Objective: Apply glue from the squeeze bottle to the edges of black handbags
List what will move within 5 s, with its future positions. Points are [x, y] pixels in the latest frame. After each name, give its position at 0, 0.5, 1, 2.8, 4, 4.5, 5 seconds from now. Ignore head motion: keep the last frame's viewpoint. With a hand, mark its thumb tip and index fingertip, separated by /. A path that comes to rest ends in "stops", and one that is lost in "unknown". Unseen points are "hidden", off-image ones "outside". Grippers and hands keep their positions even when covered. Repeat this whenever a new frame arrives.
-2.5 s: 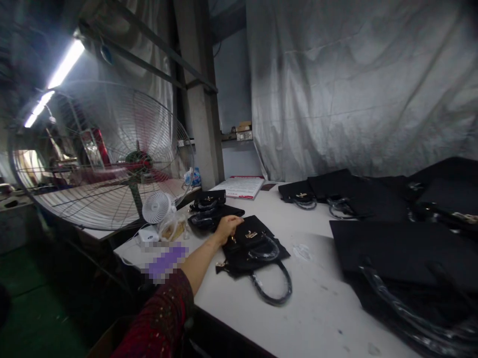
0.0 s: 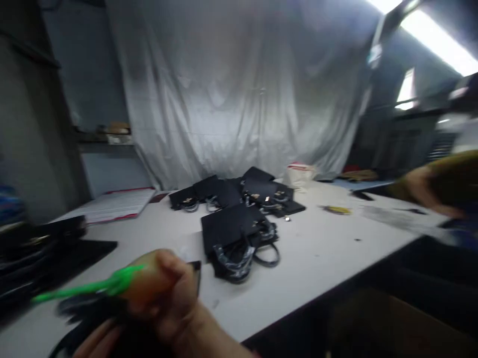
black handbag with wrapped handles: hidden hidden outside hidden [108, 300] [132, 325] [119, 343]
glue squeeze bottle with green nozzle: hidden hidden [165, 286] [175, 316] [249, 314] [270, 320] [287, 341]

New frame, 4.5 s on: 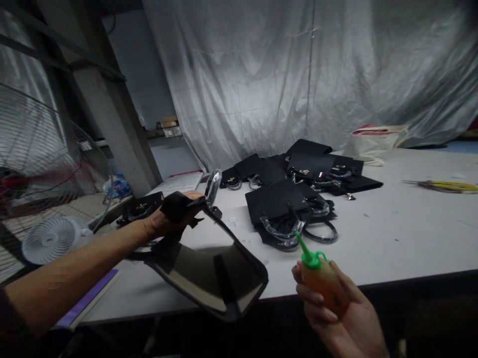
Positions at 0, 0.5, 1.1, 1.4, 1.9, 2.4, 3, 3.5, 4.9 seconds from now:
black handbag with wrapped handles: [205, 259] [200, 267] [213, 299] [213, 304] [213, 305] [212, 303] [212, 305] stops
glue squeeze bottle with green nozzle: [323, 283] [344, 305] [322, 297] [302, 277] [297, 272] [299, 269] [298, 282] [297, 295] [289, 352]
left hand: [199, 210]/[206, 203] [215, 226]/[223, 227] [248, 260]/[252, 259] [249, 260]/[253, 259] [249, 260]/[251, 258] [249, 259]/[250, 258] [250, 260]/[254, 257] [251, 262]/[254, 257] [248, 258]/[248, 258]
right hand: [324, 268]/[310, 263] [344, 285]/[326, 278] [317, 287]/[322, 278] [295, 270]/[304, 264] [289, 265]/[298, 259] [291, 260]/[300, 256] [292, 274]/[298, 267] [289, 283]/[295, 274] [282, 347]/[282, 316]

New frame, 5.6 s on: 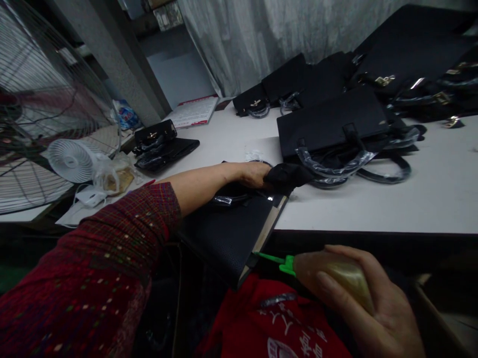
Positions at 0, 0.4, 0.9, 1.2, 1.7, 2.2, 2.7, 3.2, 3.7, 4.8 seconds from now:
black handbag with wrapped handles: [230, 224] [230, 225] [228, 224] [225, 213] [219, 190] [224, 192] [224, 196] [224, 196] [223, 199] [224, 203]
glue squeeze bottle with green nozzle: [329, 278] [321, 280] [328, 289] [357, 273] [346, 228] [328, 200] [322, 205] [328, 208] [324, 212] [324, 224]
right hand: [321, 273]/[324, 255] [317, 271]/[320, 259] [320, 278]/[319, 265] [349, 261]/[351, 249] [340, 220]/[348, 210] [324, 192]/[331, 188] [315, 193]/[319, 192] [319, 197]/[324, 195] [319, 204]/[323, 201] [318, 215]/[322, 211]

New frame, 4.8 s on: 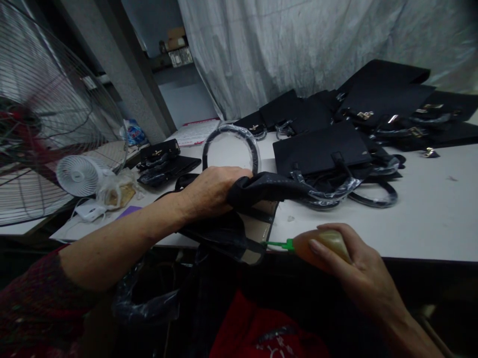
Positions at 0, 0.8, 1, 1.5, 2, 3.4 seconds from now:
black handbag with wrapped handles: [223, 224] [222, 226] [221, 229] [218, 235] [211, 254] [215, 270]
glue squeeze bottle with green nozzle: [319, 248] [322, 253] [318, 255] [327, 264] [323, 266] [328, 288]
left hand: [242, 193]/[250, 191] [237, 194]/[247, 193] [240, 197]/[247, 197] [238, 202]/[243, 203] [234, 214]/[240, 212] [227, 242]/[238, 237]
right hand: [312, 238]/[316, 233] [313, 244]/[318, 237] [312, 246]/[317, 240] [316, 250]/[318, 246] [318, 252]/[322, 248] [315, 276]/[314, 265]

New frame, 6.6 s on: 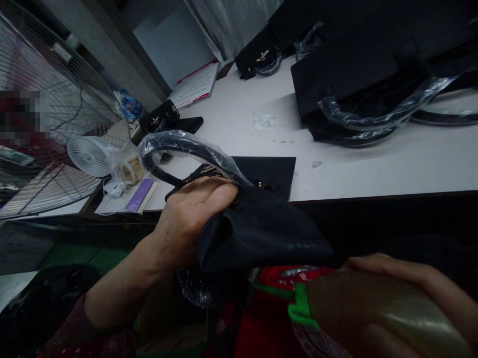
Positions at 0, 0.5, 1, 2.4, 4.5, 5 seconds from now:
black handbag with wrapped handles: [239, 224] [213, 210] [174, 122] [223, 174] hidden [195, 130]
glue squeeze bottle with green nozzle: hidden hidden hidden [305, 112] [200, 171] [374, 172]
left hand: [232, 210]/[248, 194] [210, 169]/[224, 152] [200, 138]/[203, 138] [226, 210]/[229, 204] unknown

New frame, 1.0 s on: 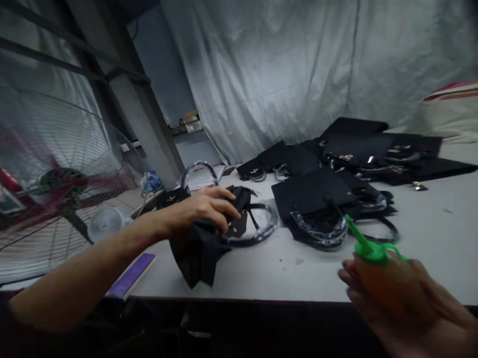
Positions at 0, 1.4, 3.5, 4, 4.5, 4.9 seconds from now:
black handbag with wrapped handles: [211, 229] [230, 263] hidden [216, 227] [230, 304] [230, 319]
glue squeeze bottle with green nozzle: hidden [280, 234] [220, 262] [328, 280] [386, 304] [341, 265]
left hand: [224, 240]/[225, 239] [229, 301]/[232, 294] unknown

